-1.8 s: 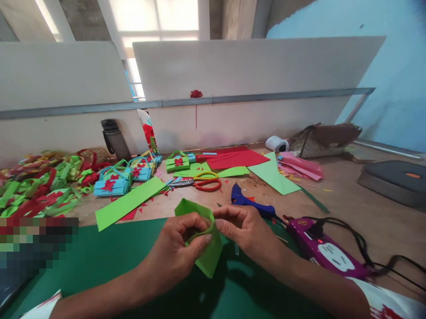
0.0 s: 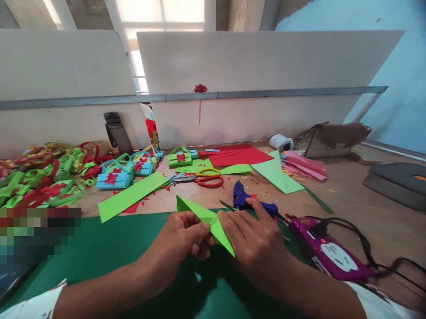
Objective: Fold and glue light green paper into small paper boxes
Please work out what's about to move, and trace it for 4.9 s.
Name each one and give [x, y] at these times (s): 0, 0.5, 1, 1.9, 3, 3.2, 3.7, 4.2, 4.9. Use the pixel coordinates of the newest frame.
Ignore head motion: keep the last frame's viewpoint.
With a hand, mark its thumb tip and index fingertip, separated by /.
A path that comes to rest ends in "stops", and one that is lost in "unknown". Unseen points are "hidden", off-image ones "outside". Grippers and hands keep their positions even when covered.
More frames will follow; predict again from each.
folded light green paper: [212, 223] [215, 229] [214, 230] [213, 237] [216, 243] [215, 246] [216, 248] [218, 249] [223, 243]
left hand: [214, 223]/[211, 234] [201, 213]/[211, 211] [204, 222]/[214, 226] [210, 231]/[217, 232] [208, 233]/[213, 241] [210, 232]/[209, 249] [210, 228]/[210, 244] [208, 230]/[210, 248] [211, 230]/[214, 245]
right hand: [231, 228]/[218, 216] [233, 233]/[220, 219] [236, 241]/[216, 234] [233, 237]/[217, 226] [237, 247]/[225, 243] [230, 249]/[220, 242] [229, 251]/[222, 247] [232, 243]/[224, 243] [238, 231]/[229, 237]

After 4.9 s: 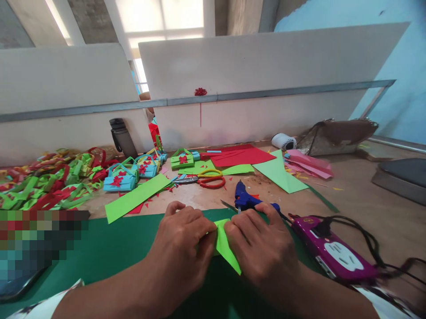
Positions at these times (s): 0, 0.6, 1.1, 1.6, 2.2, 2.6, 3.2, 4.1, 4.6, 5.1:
folded light green paper: [222, 241] [221, 236] [225, 233] [223, 238] [218, 245] [216, 252] [212, 251] [211, 253] [213, 256] [219, 257]
left hand: [210, 228]/[214, 243] [211, 228]/[212, 239] [216, 233]/[220, 231] [212, 228]/[219, 231] [210, 224]/[218, 236] [209, 223]/[218, 237] [207, 223]/[214, 237] [200, 231]/[222, 231] [195, 239]/[225, 230] [214, 244]/[235, 231]
right hand: [235, 229]/[228, 235] [238, 231]/[232, 231] [236, 228]/[231, 232] [235, 238]/[224, 228] [225, 225]/[226, 226] [222, 230]/[226, 238] [223, 230]/[223, 232] [225, 236]/[217, 238] [219, 235]/[220, 245] [222, 232]/[227, 247]

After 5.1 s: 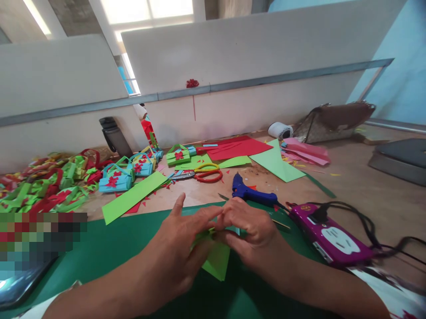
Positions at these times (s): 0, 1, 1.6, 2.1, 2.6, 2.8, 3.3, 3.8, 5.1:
folded light green paper: [215, 251] [216, 237] [212, 219] [211, 221] [210, 216] [210, 216] [215, 219] [222, 243] [212, 215]
left hand: [209, 238]/[230, 224] [205, 220]/[215, 215] [210, 224]/[216, 236] [200, 223]/[209, 234] [203, 218]/[208, 231] [202, 219]/[211, 229] [199, 222]/[210, 231] [201, 228]/[217, 240] [205, 219]/[209, 222]
right hand: [218, 226]/[222, 240] [221, 226]/[227, 232] [219, 226]/[221, 235] [220, 225]/[220, 234] [219, 224]/[221, 231] [219, 225]/[223, 234] [221, 211]/[219, 214] [219, 213]/[209, 225] [227, 221]/[218, 231]

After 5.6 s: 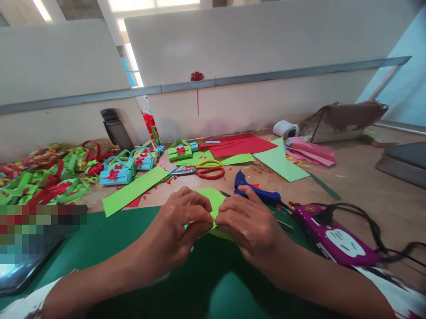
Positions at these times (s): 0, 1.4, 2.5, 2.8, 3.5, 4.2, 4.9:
folded light green paper: [214, 211] [215, 206] [215, 213] [214, 210] [215, 220] [211, 234] [208, 249]
left hand: [209, 218]/[213, 232] [209, 222]/[218, 229] [206, 214]/[215, 217] [207, 216]/[208, 218] [204, 213]/[219, 219] [205, 214]/[216, 221] [206, 222]/[216, 233]
right hand: [226, 218]/[217, 229] [226, 217]/[220, 229] [222, 216]/[224, 230] [232, 213]/[226, 225] [224, 215]/[222, 218] [226, 224]/[220, 232] [225, 228]/[220, 237]

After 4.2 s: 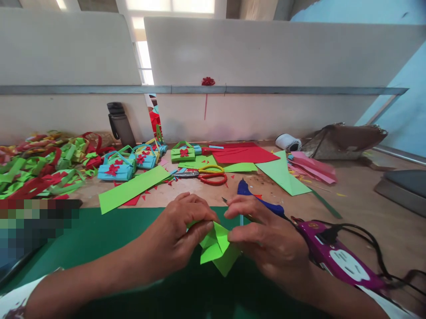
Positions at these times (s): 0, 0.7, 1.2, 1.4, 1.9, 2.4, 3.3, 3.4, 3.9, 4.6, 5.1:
folded light green paper: [219, 245] [216, 262] [219, 265] [219, 263] [219, 256] [214, 244] [216, 237] [218, 238] [218, 241] [221, 243] [223, 253]
left hand: [214, 223]/[224, 231] [215, 232]/[224, 244] [216, 237]/[228, 249] [216, 238]/[228, 252] [211, 230]/[227, 240] [207, 220]/[212, 227] [202, 221]/[211, 233] [202, 222]/[209, 236] [204, 226]/[215, 238] [211, 231]/[226, 240] [215, 241]/[224, 259]
right hand: [235, 236]/[230, 245] [233, 240]/[229, 250] [230, 232]/[234, 251] [229, 232]/[232, 251] [227, 232]/[227, 230] [220, 254]/[222, 213] [238, 236]/[220, 217] [239, 238]/[223, 221] [249, 249]/[230, 244] [250, 249]/[230, 243] [255, 248]/[230, 243]

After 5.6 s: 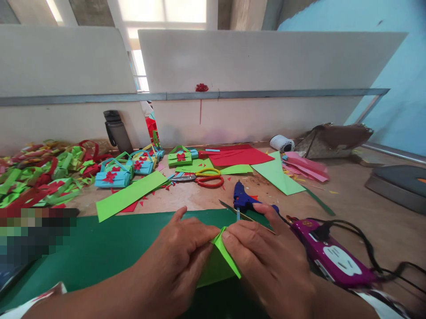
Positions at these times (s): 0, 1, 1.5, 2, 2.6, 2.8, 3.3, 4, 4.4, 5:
folded light green paper: [218, 255] [214, 257] [212, 252] [212, 254] [212, 256] [212, 256] [217, 227] [222, 248] [220, 235] [224, 224]
left hand: [215, 246]/[226, 259] [220, 243]/[230, 258] [215, 233]/[220, 256] [215, 237]/[229, 244] [217, 241]/[235, 240] [217, 239]/[236, 237] [205, 232]/[225, 228] [210, 233]/[223, 237] [209, 227]/[219, 235] [212, 230]/[209, 221]
right hand: [238, 254]/[223, 242] [231, 259]/[214, 239] [233, 260]/[215, 234] [231, 260]/[214, 241] [236, 266]/[214, 247] [233, 264]/[213, 246] [206, 287]/[208, 248] [223, 233]/[221, 240] [231, 228]/[228, 239] [240, 220]/[235, 229]

